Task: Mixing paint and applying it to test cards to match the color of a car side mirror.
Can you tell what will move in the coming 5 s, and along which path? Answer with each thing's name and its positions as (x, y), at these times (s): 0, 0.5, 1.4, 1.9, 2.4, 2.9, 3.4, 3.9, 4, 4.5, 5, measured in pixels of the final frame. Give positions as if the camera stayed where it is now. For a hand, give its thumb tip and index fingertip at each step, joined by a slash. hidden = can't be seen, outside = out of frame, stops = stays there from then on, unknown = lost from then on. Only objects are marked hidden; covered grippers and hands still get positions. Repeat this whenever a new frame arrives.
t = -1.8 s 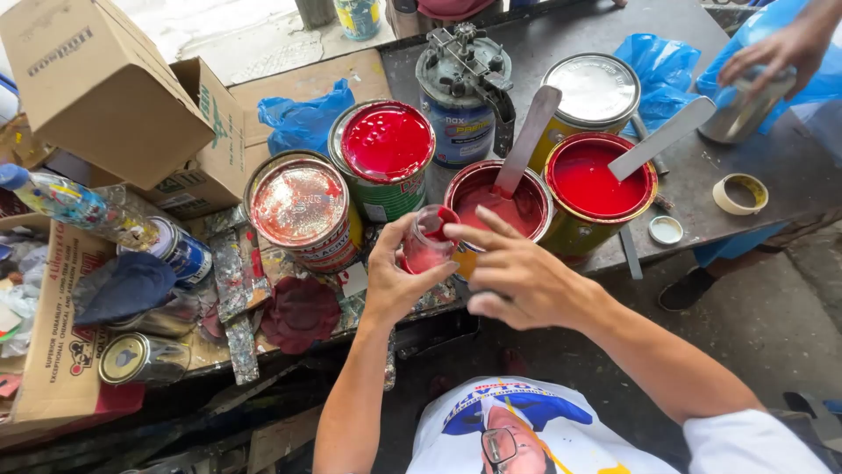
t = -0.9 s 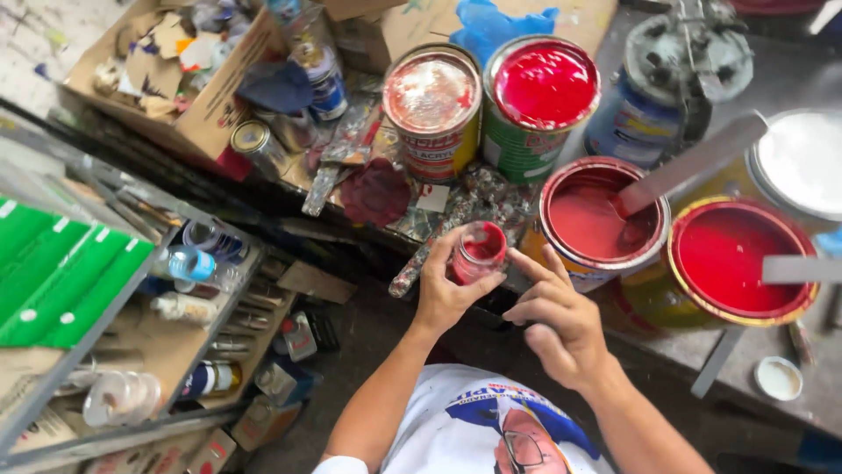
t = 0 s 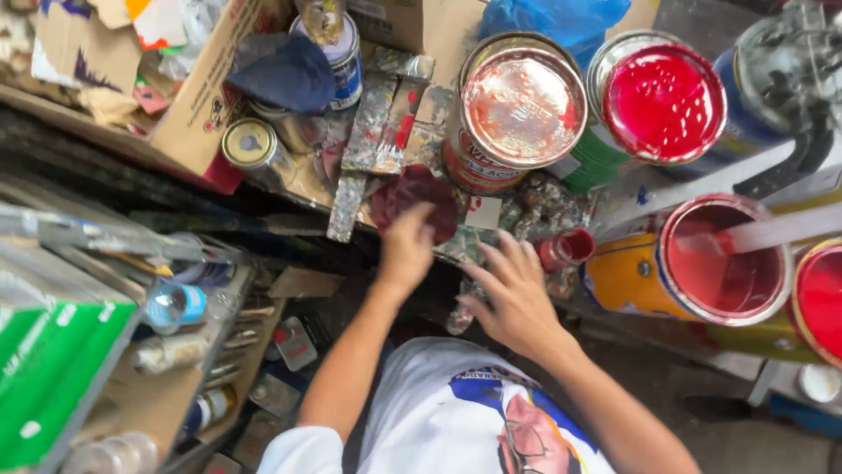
small jar of red paint: (564, 249) (564, 249) (564, 249) (564, 249) (564, 249) (564, 249) (560, 252) (569, 311) (581, 326) (669, 432) outside
long thin metal stirring strip: (764, 382) (790, 378) (840, 369) outside outside outside outside (729, 389) (720, 431) outside outside
left hand: (427, 227)/(431, 204) (419, 192)/(414, 179) (582, 340)/(582, 316) (607, 377)/(608, 354) (741, 398)/(741, 374) (640, 387)/(643, 379) (573, 277)/(569, 232) (565, 327)/(581, 285) (573, 344)/(596, 301) (653, 443)/(702, 417) outside
right hand: (461, 298)/(465, 266) (394, 293)/(388, 250) (800, 403)/(786, 408) outside (791, 424)/(807, 408) (794, 441)/(781, 425) (711, 316)/(710, 308) (657, 340)/(649, 338) (654, 385)/(645, 384) outside outside

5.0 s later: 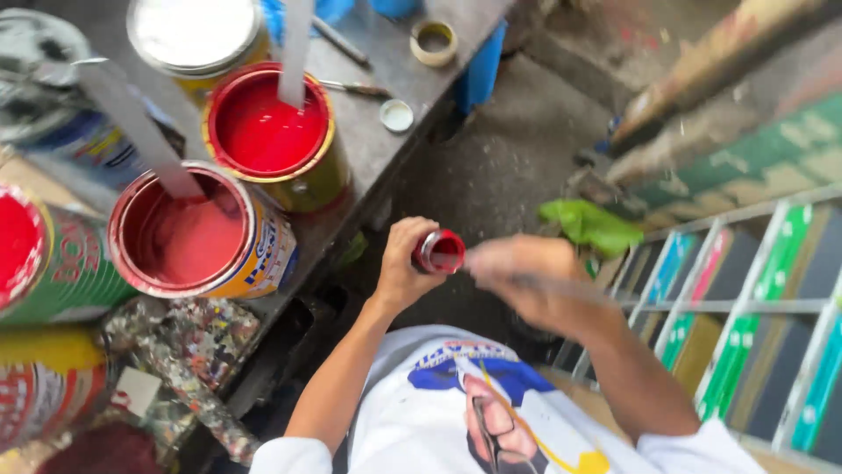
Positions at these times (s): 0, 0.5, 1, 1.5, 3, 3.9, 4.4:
small jar of red paint: (439, 252) (449, 252) (446, 252) (448, 238) (424, 237) (437, 269) (457, 262)
long thin metal stirring strip: (533, 282) (602, 255) (612, 271) (458, 329) (569, 293) (558, 168) (567, 151)
left hand: (443, 268)/(439, 226) (442, 266)/(444, 218) (436, 267)/(436, 216) (443, 252)/(435, 200) (430, 265)/(433, 208) (407, 285)/(462, 255) (433, 277)/(489, 246)
right hand: (479, 274)/(477, 276) (552, 238)/(563, 237) (630, 264)/(645, 260) (426, 277)/(408, 273) (479, 259)/(489, 265) (579, 127)/(576, 125) (557, 143)/(557, 138)

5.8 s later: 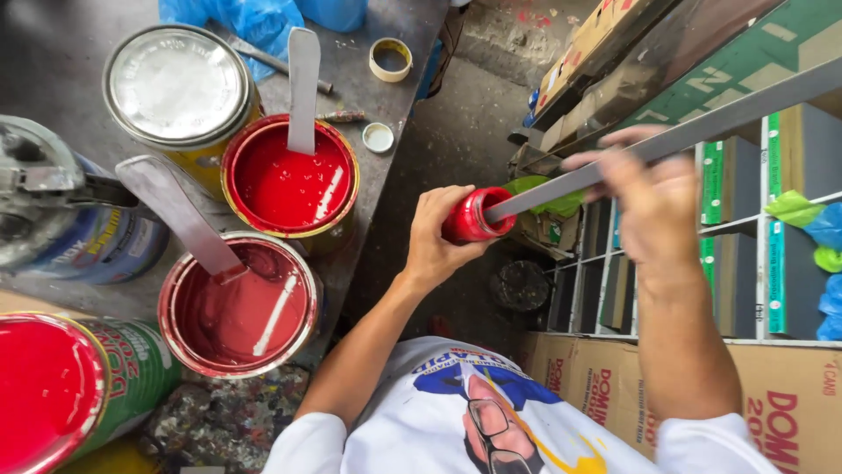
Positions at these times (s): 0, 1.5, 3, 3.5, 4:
small jar of red paint: (479, 216) (442, 243) (445, 265) (451, 269) (458, 272)
long thin metal stirring strip: (664, 145) (587, 374) (553, 283) (560, 297) (567, 311)
left hand: (492, 242)/(473, 191) (465, 270)/(451, 213) (464, 278)/(441, 240) unknown
right hand: (604, 150)/(608, 143) (547, 353)/(522, 342) (522, 279)/(517, 267) (575, 322)/(564, 306) (534, 312)/(525, 300)

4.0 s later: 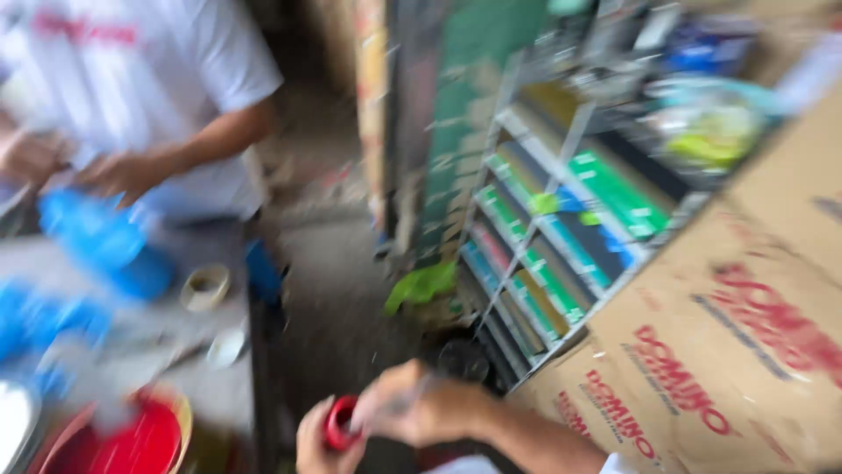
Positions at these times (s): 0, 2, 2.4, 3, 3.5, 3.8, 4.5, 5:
small jar of red paint: (342, 423) hidden (208, 439) (197, 429) (219, 419) (225, 436) (239, 437) (223, 420)
long thin metal stirring strip: (392, 406) hidden hidden (49, 410) (145, 358) (144, 339) (125, 392) (165, 341)

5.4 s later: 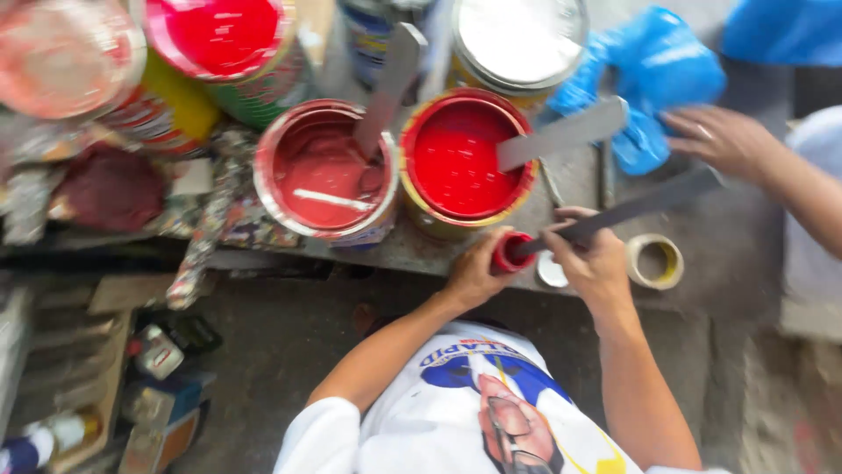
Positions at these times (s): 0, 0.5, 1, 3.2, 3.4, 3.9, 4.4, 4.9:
small jar of red paint: (512, 253) (518, 245) (448, 302) hidden hidden hidden hidden (230, 187)
long thin metal stirring strip: (618, 213) (601, 207) (500, 245) hidden hidden hidden hidden hidden
green card with pale back: hidden hidden hidden outside outside outside (548, 472) (524, 399)
white square test card: hidden hidden hidden outside outside outside (524, 472) (493, 402)
left hand: (521, 275)/(514, 231) (519, 271)/(501, 226) (325, 281)/(315, 266) unknown
right hand: (548, 236)/(561, 215) (513, 268)/(549, 205) (446, 335)/(452, 267) outside outside outside outside/(547, 467) (511, 406)/(531, 391)

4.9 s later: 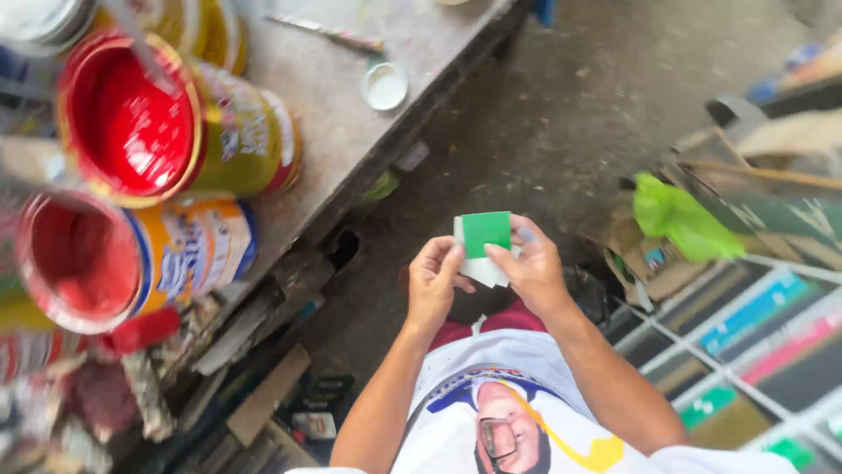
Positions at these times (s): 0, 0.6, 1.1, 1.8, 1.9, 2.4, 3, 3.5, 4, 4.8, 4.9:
green card with pale back: (485, 233) (536, 247) (613, 279) (567, 242) (530, 243) (306, 355) (221, 305) (180, 256) (163, 251) (199, 302) (194, 325)
white square test card: (471, 261) (523, 269) (573, 276) (480, 272) (437, 280) (291, 328) (211, 350) (200, 295) (234, 253) outside outside
small white test card: (492, 273) (631, 295) (697, 308) hidden hidden hidden hidden hidden hidden hidden hidden
left hand: (459, 246)/(462, 243) (512, 249)/(508, 246) (584, 281)/(559, 280) (464, 268)/(467, 280) (420, 276)/(426, 287) (275, 326)/(289, 333) (198, 355)/(214, 354) (188, 314)/(206, 302) (248, 267)/(272, 273) outside outside
right hand: (486, 248)/(494, 216) (633, 297)/(653, 280) (713, 308)/(735, 307) (565, 240)/(584, 224) (531, 244)/(552, 235) (323, 343)/(329, 354) (244, 289)/(242, 303) (228, 258)/(234, 266) (231, 249)/(201, 246) (219, 286)/(212, 285) (219, 313)/(210, 314)

